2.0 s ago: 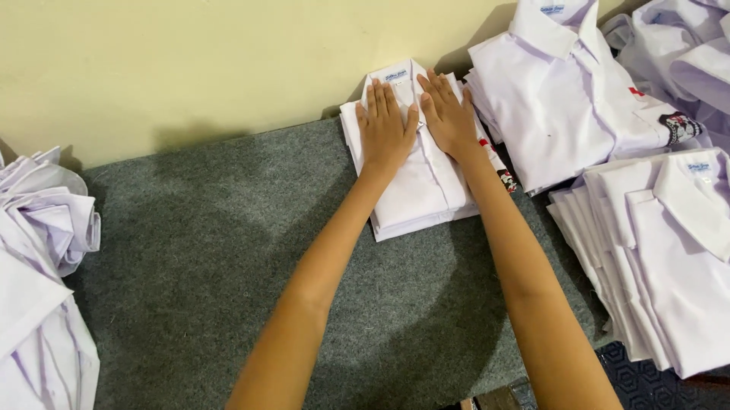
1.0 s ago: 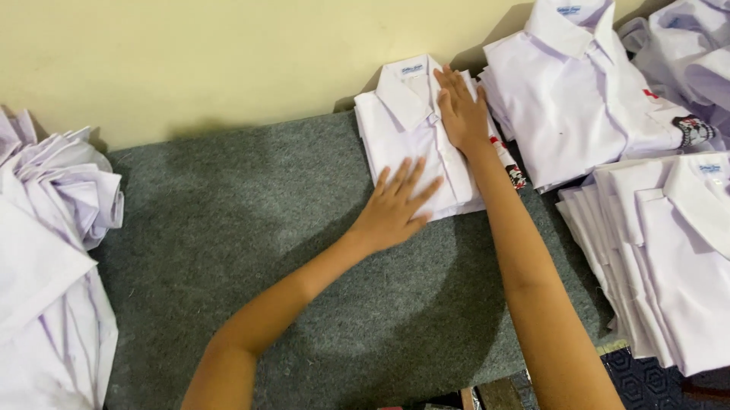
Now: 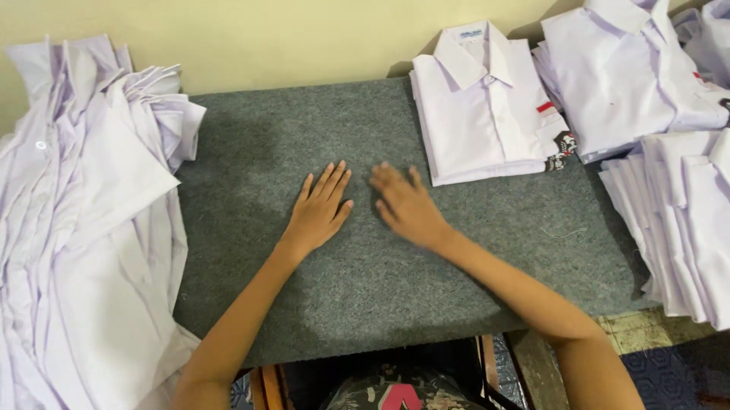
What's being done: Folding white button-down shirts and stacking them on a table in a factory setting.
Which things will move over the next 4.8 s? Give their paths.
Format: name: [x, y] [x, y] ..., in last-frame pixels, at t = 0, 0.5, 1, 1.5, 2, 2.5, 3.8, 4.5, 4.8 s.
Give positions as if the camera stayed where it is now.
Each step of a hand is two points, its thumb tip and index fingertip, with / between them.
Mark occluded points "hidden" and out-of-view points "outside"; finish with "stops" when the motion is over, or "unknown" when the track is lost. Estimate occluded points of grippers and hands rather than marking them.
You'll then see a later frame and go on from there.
white button-down shirt: [25, 216] [25, 216] [25, 216] [25, 216] outside [6, 284] [293, 196] [426, 193] [397, 223]
left hand: [351, 203]/[351, 175] [307, 253]/[315, 233] [122, 298]/[123, 272] outside outside [164, 279]/[156, 271] [191, 294]/[142, 251] [366, 313]/[362, 294] [396, 333]/[393, 320]
right hand: [379, 201]/[370, 175] [339, 224]/[328, 204] [221, 255]/[217, 254] [118, 289]/[115, 295] [121, 282]/[120, 281] [85, 234]/[97, 225] [295, 110]/[305, 73] [367, 45]/[373, 5] [243, 169]/[236, 122]

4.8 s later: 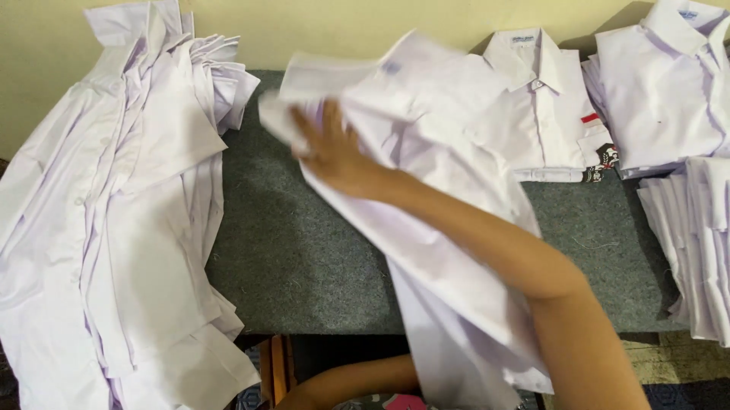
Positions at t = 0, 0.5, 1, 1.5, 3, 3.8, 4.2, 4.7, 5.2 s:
white button-down shirt: [439, 222] [395, 245] [399, 243] [413, 227] [411, 221] [407, 218] [412, 238] [412, 238] [404, 223]
left hand: [410, 335]/[408, 322] [377, 354]/[379, 358] [315, 144]/[279, 130] [314, 108]/[301, 92] [263, 108]/[271, 131] [258, 113]/[263, 127] [372, 152]/[367, 111] [409, 173]/[405, 146] [391, 151]/[394, 155]
right hand: [296, 150]/[295, 105] [374, 165]/[352, 154] [433, 146]/[464, 122] [522, 105]/[536, 91] [518, 114]/[524, 117] [527, 112]/[509, 115] [480, 163]/[479, 169] [520, 170]/[520, 166] [450, 161]/[482, 138]

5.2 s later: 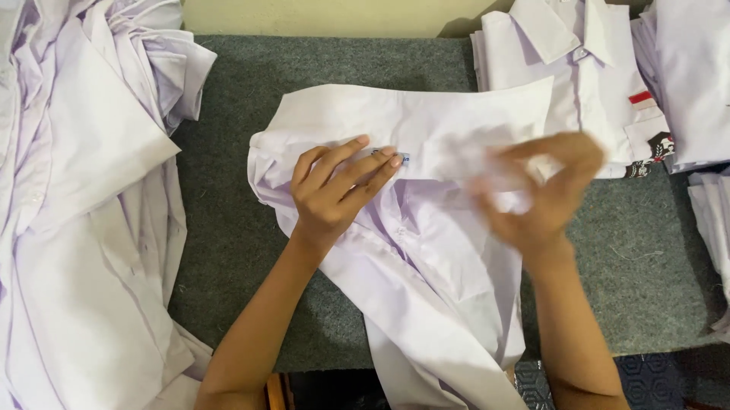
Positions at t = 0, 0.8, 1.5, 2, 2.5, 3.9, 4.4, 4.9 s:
white button-down shirt: [413, 248] [411, 251] [410, 244] [412, 245] [410, 248] [400, 249] [396, 253] [402, 261]
left hand: [393, 150]/[399, 159] [389, 160]/[397, 159] [311, 110]/[304, 142] [361, 155]/[364, 135] [361, 138]/[364, 142] [351, 132]/[334, 102] [295, 114]/[291, 119] [257, 102]/[259, 107]
right hand: [475, 164]/[524, 135] [455, 169]/[460, 173] [464, 147]/[464, 130] [436, 183]/[436, 167] [429, 173]/[432, 153] [455, 152]/[453, 134] [454, 176]/[467, 128] [527, 257]/[535, 268]

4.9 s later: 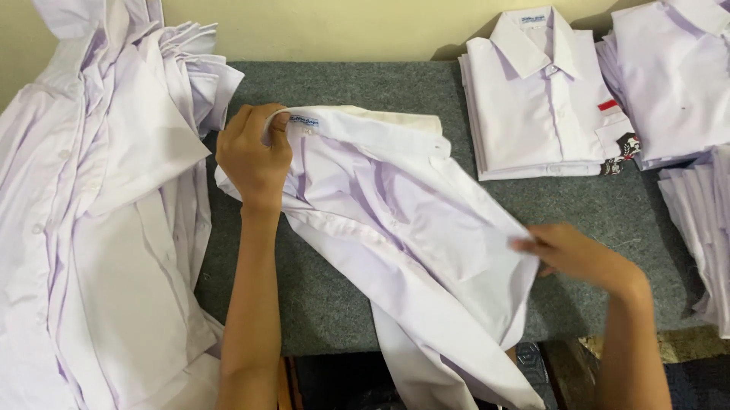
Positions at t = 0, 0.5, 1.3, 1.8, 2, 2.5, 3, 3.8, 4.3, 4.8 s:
white button-down shirt: [405, 245] [469, 201] [409, 254] [405, 253] [407, 238] [410, 219] [401, 230] stops
left hand: [282, 107]/[283, 112] [276, 150]/[273, 159] [175, 216]/[177, 220] [325, 193]/[331, 164] [360, 138]/[351, 98] [289, 42]/[272, 49] [364, 158]/[364, 130] [352, 165]/[344, 165] [337, 155]/[329, 158] [345, 159]/[339, 154]
right hand: [516, 243]/[525, 255] [631, 55]/[631, 77] [476, 104]/[475, 82] [500, 122]/[503, 116] [509, 75]/[522, 73] [551, 51]/[550, 47] [413, 151]/[409, 137] [389, 186]/[388, 153] [396, 176]/[391, 150] [417, 154]/[403, 151]

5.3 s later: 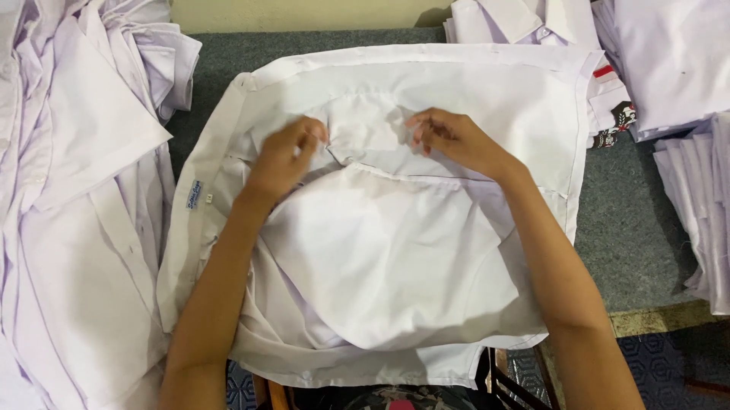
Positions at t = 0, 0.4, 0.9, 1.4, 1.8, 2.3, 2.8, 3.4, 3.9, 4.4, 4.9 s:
left hand: [322, 138]/[322, 132] [362, 181]/[360, 168] [355, 162]/[352, 151] [353, 166]/[352, 154] [353, 164]/[352, 154] [353, 165]/[352, 155] [352, 166]/[351, 156] [347, 164]/[351, 155] stops
right hand: [424, 139]/[408, 133] [421, 192]/[425, 190] [440, 210]/[437, 204] [442, 224]/[437, 217] [439, 232]/[435, 225] [436, 225]/[443, 222] [454, 206]/[456, 210] [537, 169]/[528, 166] [626, 148]/[629, 171] [602, 163]/[614, 169] [558, 195]/[581, 207]

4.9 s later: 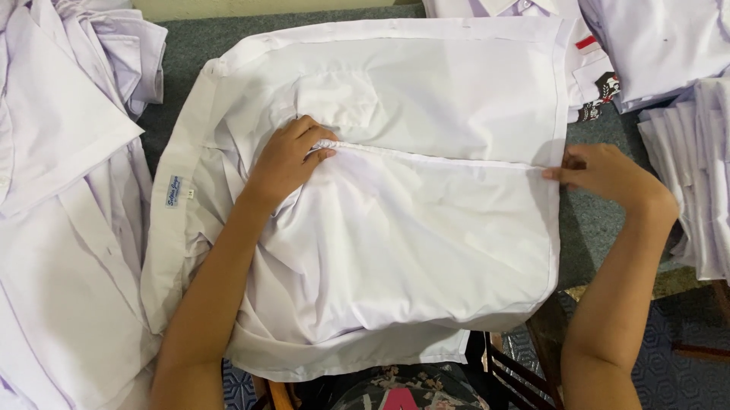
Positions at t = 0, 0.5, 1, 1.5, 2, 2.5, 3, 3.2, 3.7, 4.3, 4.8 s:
white button-down shirt: [359, 200] [365, 197] [354, 190] [352, 187] [356, 183] [358, 179] [360, 178] [359, 178] [354, 178] stops
left hand: [330, 150]/[334, 140] [306, 129]/[315, 120] [284, 52]/[292, 52] [275, 20]/[276, 8] [296, 25]/outside [429, 216]/[442, 175] [454, 329]/[485, 287] [431, 307]/[490, 313] [428, 240]/[435, 200] [423, 236]/[432, 194] [421, 237]/[430, 195]
right hand: [545, 171]/[568, 182] [558, 112]/[576, 119] [509, 154]/[535, 176] [537, 105]/[536, 107] [519, 127]/[557, 82] [534, 117]/[549, 80] [511, 125]/[542, 84] [516, 124]/[553, 82] [464, 220]/[451, 198] [443, 279]/[428, 250] [493, 229]/[488, 194]

